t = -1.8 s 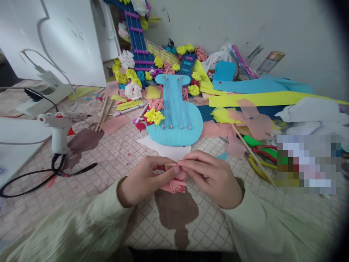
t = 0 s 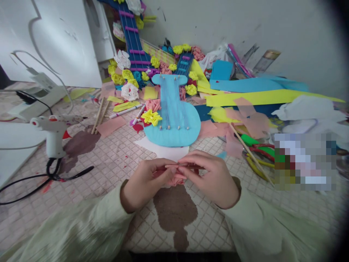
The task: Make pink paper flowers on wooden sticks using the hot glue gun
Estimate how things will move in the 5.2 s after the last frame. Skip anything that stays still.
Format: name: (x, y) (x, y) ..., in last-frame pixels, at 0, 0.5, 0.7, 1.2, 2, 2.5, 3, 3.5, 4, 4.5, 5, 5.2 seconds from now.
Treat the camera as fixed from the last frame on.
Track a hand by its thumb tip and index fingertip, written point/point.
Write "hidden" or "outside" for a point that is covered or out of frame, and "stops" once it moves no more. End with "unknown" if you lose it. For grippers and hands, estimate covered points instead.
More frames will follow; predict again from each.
pink paper flower: (176, 178) (172, 172) (170, 173) (168, 168) (167, 162) (172, 162) (170, 165) (170, 166) (171, 161) stops
short wooden stick: (182, 166) (183, 166) (185, 167) (184, 165) (183, 160) (189, 160) (187, 161) (182, 160) (192, 159) stops
white hot glue gun: (53, 134) (53, 134) (53, 134) (53, 134) (53, 134) (53, 134) (48, 131) (103, 208) (156, 213) (155, 206) (157, 207) (160, 210)
left hand: (179, 170)/(185, 168) (179, 174)/(180, 170) (177, 175)/(178, 169) (174, 168)/(176, 166) (175, 163)/(175, 160) (106, 175)/(109, 181) (70, 137)/(63, 143) (93, 213)/(103, 187) (132, 213)/(147, 205) (126, 210)/(145, 200) (131, 211)/(147, 202) (136, 212)/(150, 204)
right hand: (182, 166)/(179, 165) (184, 166)/(177, 166) (184, 166)/(178, 166) (180, 166)/(179, 165) (182, 161)/(176, 160) (184, 159)/(178, 162) (184, 162)/(180, 168) (184, 162)/(179, 167) (186, 160)/(179, 168) stops

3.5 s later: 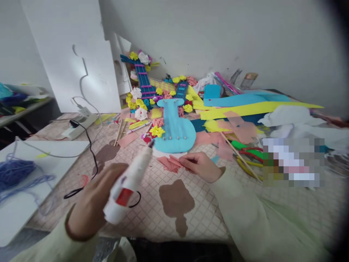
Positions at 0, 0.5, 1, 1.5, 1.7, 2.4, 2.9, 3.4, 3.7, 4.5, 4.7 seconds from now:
short wooden stick: (179, 159) (186, 158) (187, 156) (187, 157) (187, 157) (187, 157) (184, 158) (185, 158) (184, 158) (182, 160) (181, 162)
white hot glue gun: (129, 183) (161, 194) (160, 191) (162, 193) (164, 194) (163, 191) (135, 170) (93, 143) (91, 146) stops
left hand: (123, 185)/(129, 170) (145, 193)/(155, 188) (140, 193)/(153, 187) (144, 194)/(155, 188) (147, 195)/(156, 190) (146, 194)/(157, 188) (136, 177)/(136, 174) (104, 147)/(99, 152) (99, 153)/(93, 159) (182, 166)/(180, 166) (179, 166)/(178, 167)
right hand: (180, 160)/(177, 165) (181, 158)/(178, 166) (182, 157)/(178, 165) (182, 157)/(178, 166) (182, 158)/(179, 166) (182, 157)/(179, 166) (182, 158)/(184, 168) (182, 157)/(181, 166) (181, 159)/(184, 168) (182, 159)/(179, 167) (180, 158)/(178, 164)

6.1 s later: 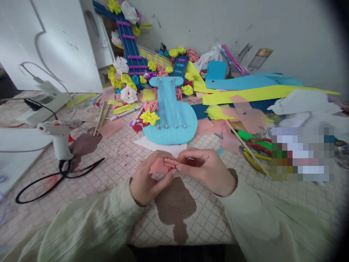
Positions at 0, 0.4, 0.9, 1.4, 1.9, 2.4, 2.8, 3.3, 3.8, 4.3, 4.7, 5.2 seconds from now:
pink paper flower: (164, 166) (162, 168) (160, 157) (159, 155) (135, 145) (166, 158) (164, 160) (164, 162) (162, 170) (164, 171) (163, 167) (164, 168)
short wooden stick: (178, 162) (177, 163) (176, 157) (176, 158) (187, 153) (184, 154) (184, 159) (182, 160) (175, 168) (174, 165) (177, 168) (177, 165)
left hand: (172, 171)/(177, 164) (172, 173)/(178, 163) (169, 164)/(174, 159) (168, 157)/(170, 158) (149, 144)/(153, 147) (165, 154)/(172, 155) (168, 156)/(170, 161) (166, 156)/(168, 161) (163, 154)/(171, 155) (162, 152)/(174, 155) (162, 152)/(167, 168) (169, 159)/(170, 162)
right hand: (176, 167)/(176, 166) (175, 166)/(176, 159) (179, 160)/(175, 151) (176, 162)/(175, 157) (181, 157)/(179, 154) (172, 169)/(172, 157) (174, 166)/(171, 161) (173, 172)/(171, 162) (173, 173)/(164, 170) (171, 174)/(163, 160) (173, 174)/(170, 167) (172, 167)/(171, 166)

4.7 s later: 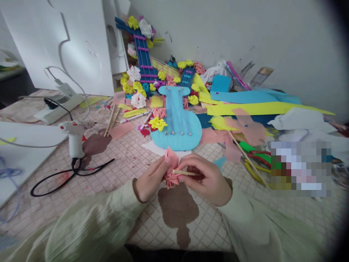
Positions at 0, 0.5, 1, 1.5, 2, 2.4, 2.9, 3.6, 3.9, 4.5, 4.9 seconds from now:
pink paper flower: (172, 171) (172, 172) (173, 174) (178, 155) (178, 158) (182, 166) (181, 176) (181, 174) (181, 176) (181, 181) (180, 183)
short wooden stick: (185, 172) (184, 170) (183, 168) (193, 153) (195, 156) (204, 152) (197, 156) (195, 162) (197, 167) (201, 186) (204, 195)
left hand: (172, 157)/(174, 172) (177, 164)/(177, 167) (178, 170)/(181, 173) (167, 155)/(176, 153) (176, 163)/(176, 155) (182, 174)/(180, 163) (183, 171)/(183, 166) (173, 164)/(180, 164) (178, 173)/(182, 170) (186, 194)/(191, 174) (181, 189)/(189, 174)
right hand: (181, 178)/(179, 172) (180, 172)/(179, 171) (180, 172)/(179, 171) (186, 159)/(187, 155) (187, 163)/(187, 159) (194, 157)/(192, 152) (187, 164)/(186, 160) (187, 167)/(185, 165) (188, 171)/(185, 172) (196, 178)/(187, 177) (197, 182)/(188, 185)

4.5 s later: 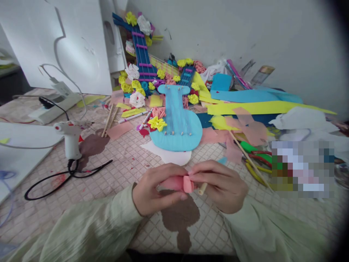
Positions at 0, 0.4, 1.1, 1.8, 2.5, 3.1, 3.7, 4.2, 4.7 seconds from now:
pink paper flower: (181, 184) (180, 186) (181, 186) (181, 184) (183, 187) (182, 185) (179, 168) (176, 170) (174, 171)
short wooden stick: (202, 189) (206, 200) (194, 201) (191, 202) (195, 207) (196, 169) (192, 159) (190, 160) (188, 166)
left hand: (186, 198)/(192, 177) (182, 193)/(190, 177) (182, 190)/(192, 176) (181, 191)/(190, 176) (183, 195)/(188, 183) (182, 186)/(184, 176) (183, 171)/(177, 173) (181, 170)/(175, 177) (182, 172)/(179, 171)
right hand: (197, 180)/(188, 181) (198, 185)/(189, 189) (190, 195)/(184, 186) (188, 195)/(183, 188) (187, 200)/(191, 197) (187, 178)/(188, 169) (183, 167)/(183, 156) (185, 166)/(183, 155) (186, 168)/(184, 163)

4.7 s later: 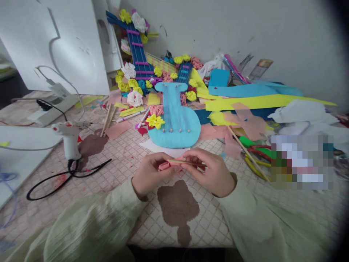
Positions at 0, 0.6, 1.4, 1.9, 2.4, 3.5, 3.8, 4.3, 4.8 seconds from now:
short wooden stick: (185, 162) (182, 161) (176, 161) (180, 163) (184, 163) (185, 166) (182, 166) (184, 169) (183, 161)
left hand: (180, 168)/(178, 167) (179, 166)/(176, 162) (180, 164)/(175, 167) (180, 169)/(178, 166) (178, 166)/(178, 164) (178, 166)/(177, 165) (177, 162)/(176, 167) (171, 159)/(173, 165) (171, 161)/(173, 153)
right hand: (184, 163)/(182, 159) (187, 162)/(181, 159) (188, 165)/(176, 163) (186, 162)/(183, 158) (185, 163)/(183, 159) (181, 167)/(180, 160) (180, 168)/(180, 168) (179, 169)/(180, 172) (185, 162)/(185, 165)

